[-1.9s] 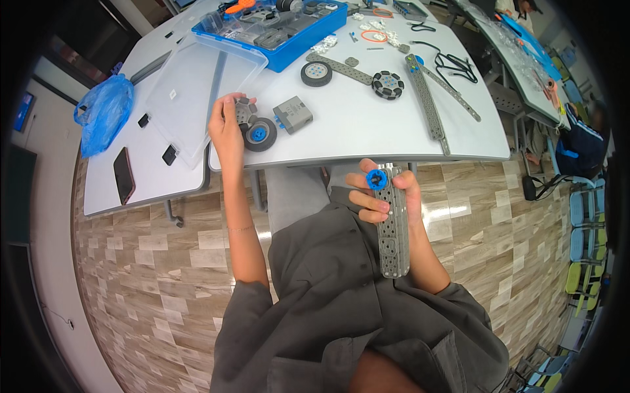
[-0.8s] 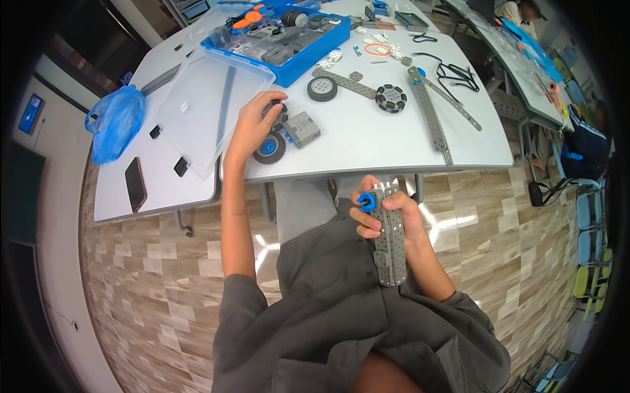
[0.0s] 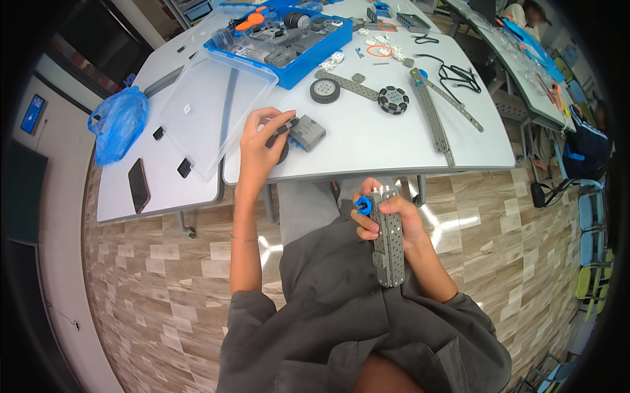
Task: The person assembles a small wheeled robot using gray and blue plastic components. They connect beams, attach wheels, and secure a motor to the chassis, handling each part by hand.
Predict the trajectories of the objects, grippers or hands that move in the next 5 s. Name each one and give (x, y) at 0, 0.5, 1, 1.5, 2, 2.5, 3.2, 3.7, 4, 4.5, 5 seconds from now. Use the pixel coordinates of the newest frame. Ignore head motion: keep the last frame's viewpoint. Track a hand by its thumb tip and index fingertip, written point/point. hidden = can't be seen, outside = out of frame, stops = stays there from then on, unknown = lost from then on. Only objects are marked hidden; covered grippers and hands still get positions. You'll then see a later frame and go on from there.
gray omni wheel with black rollers: (283, 129) (286, 127) (284, 125) (286, 127) (286, 118) (295, 103) (297, 108) stops
gray beam assembly with white connectors: (388, 238) (385, 239) (383, 241) (378, 241) (370, 229) (393, 225) (395, 227) (399, 228) (396, 224) (395, 233) (392, 232)
small round blue hub: (364, 205) (360, 207) (357, 209) (347, 210) (342, 190) (374, 180) (383, 182) (376, 193) (369, 194) (368, 206) (367, 213)
left hand: (285, 134)/(292, 114) (281, 139)/(278, 123) (281, 136)/(278, 118) (280, 134)/(280, 117) (280, 121)/(280, 103) (290, 103)/(294, 78) (360, 174)/(361, 157) (383, 202)/(380, 179) (373, 198)/(370, 183) (368, 201)/(371, 209) (363, 203)/(369, 208)
right hand: (384, 208)/(370, 195) (379, 209)/(367, 198) (375, 210)/(364, 199) (361, 213)/(352, 199) (355, 187)/(355, 189) (390, 182)/(384, 175) (409, 170)/(391, 171) (399, 182)/(386, 177) (379, 199)/(378, 185) (373, 212)/(374, 205) (372, 206)/(371, 209)

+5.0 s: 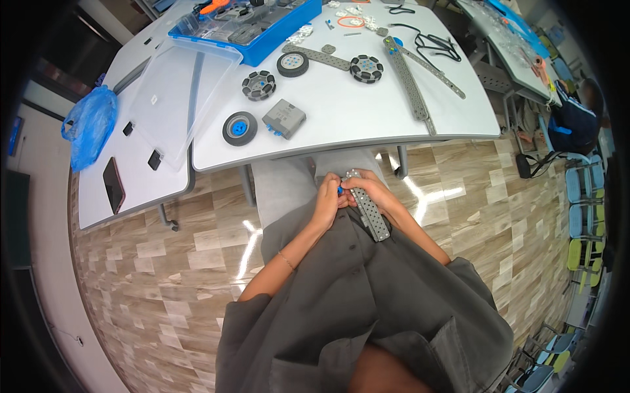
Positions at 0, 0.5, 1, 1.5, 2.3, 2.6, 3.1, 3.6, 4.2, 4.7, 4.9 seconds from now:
gray beam assembly with white connectors: (367, 207) (369, 207) (374, 209) (375, 209) (374, 210) (374, 209) (374, 209) (372, 210) (374, 214) (365, 225) (368, 267)
small round blue hub: (341, 190) (341, 186) (338, 192) (339, 196) (339, 197) (338, 199) (338, 200) (338, 196) (337, 197) (343, 240) (344, 259)
left hand: (336, 179)/(342, 184) (338, 175)/(342, 184) (347, 192)/(341, 190) (347, 196)/(338, 194) (345, 199)/(337, 197) (345, 200)/(334, 198) (344, 201)/(333, 199) (344, 197)/(340, 189) (343, 195)/(347, 199) (347, 229)/(353, 229) (348, 263)/(357, 263)
right hand: (345, 182)/(344, 184) (346, 173)/(344, 184) (346, 185)/(347, 193) (348, 190)/(348, 195) (349, 192)/(347, 195) (349, 194)/(347, 196) (348, 196)/(346, 198) (344, 188)/(346, 191) (344, 195)/(352, 191) (353, 240)/(356, 218) (355, 276)/(360, 254)

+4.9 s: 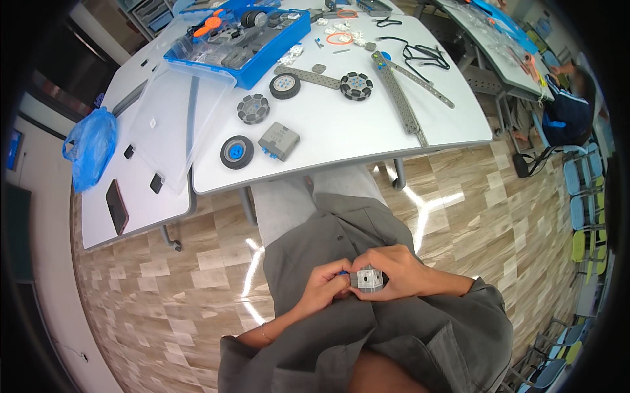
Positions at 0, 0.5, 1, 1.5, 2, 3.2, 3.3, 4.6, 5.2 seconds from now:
gray beam assembly with white connectors: (367, 280) (376, 285) (382, 281) (383, 273) (434, 245) (410, 231) (411, 229) (409, 224) (383, 214)
small round blue hub: (344, 273) (351, 281) (358, 290) (359, 288) (333, 278) hidden hidden (324, 57) (324, 57)
left hand: (348, 278)/(357, 277) (356, 284)/(365, 287) (363, 281)/(365, 288) (363, 277)/(365, 285) (342, 269)/(337, 278) (322, 52)/(318, 54) (323, 51)/(318, 52) (323, 42)/(325, 44) (317, 173)/(330, 169)
right hand: (355, 290)/(358, 268) (363, 296)/(365, 276) (371, 293)/(370, 274) (372, 289)/(371, 268) (417, 226)/(417, 214) (409, 182)/(398, 187) (412, 181)/(401, 185) (412, 177)/(402, 183) (395, 147)/(366, 164)

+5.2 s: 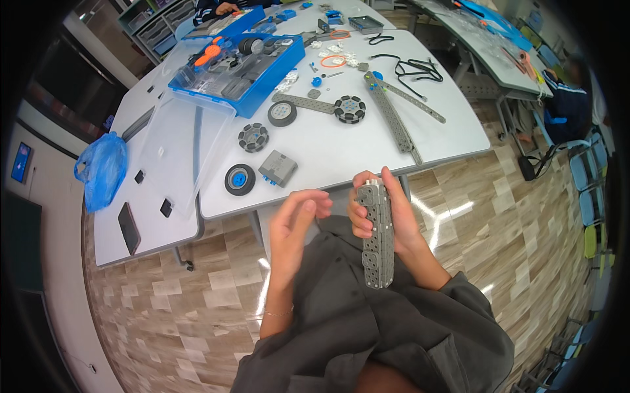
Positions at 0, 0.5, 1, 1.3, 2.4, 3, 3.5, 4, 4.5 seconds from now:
gray beam assembly with white connectors: (376, 234) (346, 246) (319, 250) (314, 252) (304, 245) (304, 224) (321, 222) (329, 236) (328, 236)
left hand: (311, 199)/(324, 194) (317, 224)/(314, 202) (321, 242)/(312, 210) (314, 241)/(315, 212) (299, 234)/(307, 197) (296, 208)/(277, 179) (296, 212)/(306, 193) (308, 212)/(322, 220) (313, 214)/(326, 223)
right hand: (386, 169)/(357, 187) (341, 189)/(313, 201) (337, 195)/(308, 195) (329, 201)/(307, 192) (346, 74)/(348, 72) (317, 181)/(314, 174) (324, 242)/(328, 216) (323, 246)/(335, 231) (324, 242)/(340, 235)

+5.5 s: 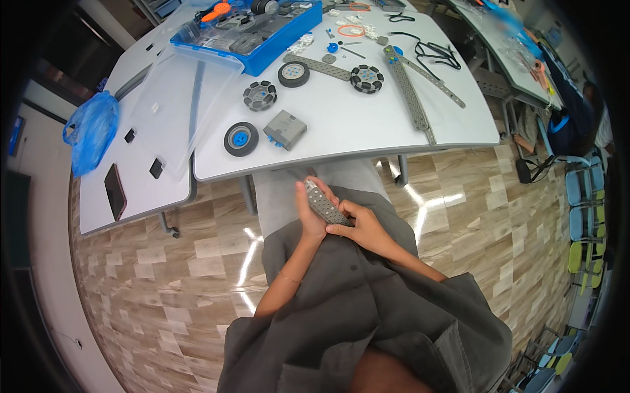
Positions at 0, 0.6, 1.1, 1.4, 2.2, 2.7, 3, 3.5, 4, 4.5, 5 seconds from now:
gray beam assembly with white connectors: (326, 206) (332, 207) (330, 206) (337, 210) (333, 208) (344, 196) (349, 223) (359, 229) (349, 208) (338, 188) (349, 210)
left hand: (294, 181)/(321, 191) (308, 182)/(325, 197) (307, 180)/(324, 194) (310, 179)/(328, 192) (310, 179)/(326, 193) (323, 175)/(336, 190) (322, 170)/(334, 181) (335, 173)/(347, 176) (348, 186)/(344, 187) (340, 184)/(346, 188) (316, 170)/(340, 181)
right hand: (328, 230)/(337, 217) (330, 229)/(339, 215) (330, 230)/(339, 212) (337, 240)/(350, 220) (336, 238)/(352, 224) (332, 205)/(346, 187) (331, 176)/(343, 172) (333, 178)/(346, 171) (341, 181)/(350, 182) (327, 193)/(341, 182) (342, 185)/(339, 187)

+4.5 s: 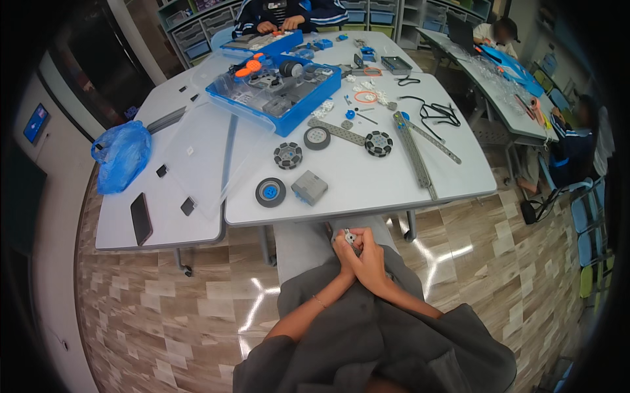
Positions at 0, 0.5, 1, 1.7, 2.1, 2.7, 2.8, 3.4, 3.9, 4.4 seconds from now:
gray beam assembly with white connectors: (351, 241) (361, 260) (350, 263) (336, 268) (340, 261) (325, 258) (330, 255) (329, 239) (351, 243) (356, 250)
flat gray perforated beam: hidden (375, 268) (399, 247) (456, 160) (445, 155) stops
left hand: (354, 237)/(358, 241) (333, 224)/(354, 235) (318, 218)/(338, 239) (305, 220)/(323, 242) (299, 215)/(326, 235) (267, 216)/(310, 231) (269, 214)/(316, 220) (287, 225)/(315, 213) (338, 231)/(346, 228) (353, 239)/(360, 237)
right hand: (342, 244)/(354, 235) (356, 236)/(353, 238) (397, 205)/(391, 211) (473, 180)/(473, 180) (436, 201)/(430, 194) (347, 267)/(340, 267) (349, 263)/(346, 262) (350, 252)/(352, 231) (365, 244)/(358, 232) (359, 245)/(352, 241)

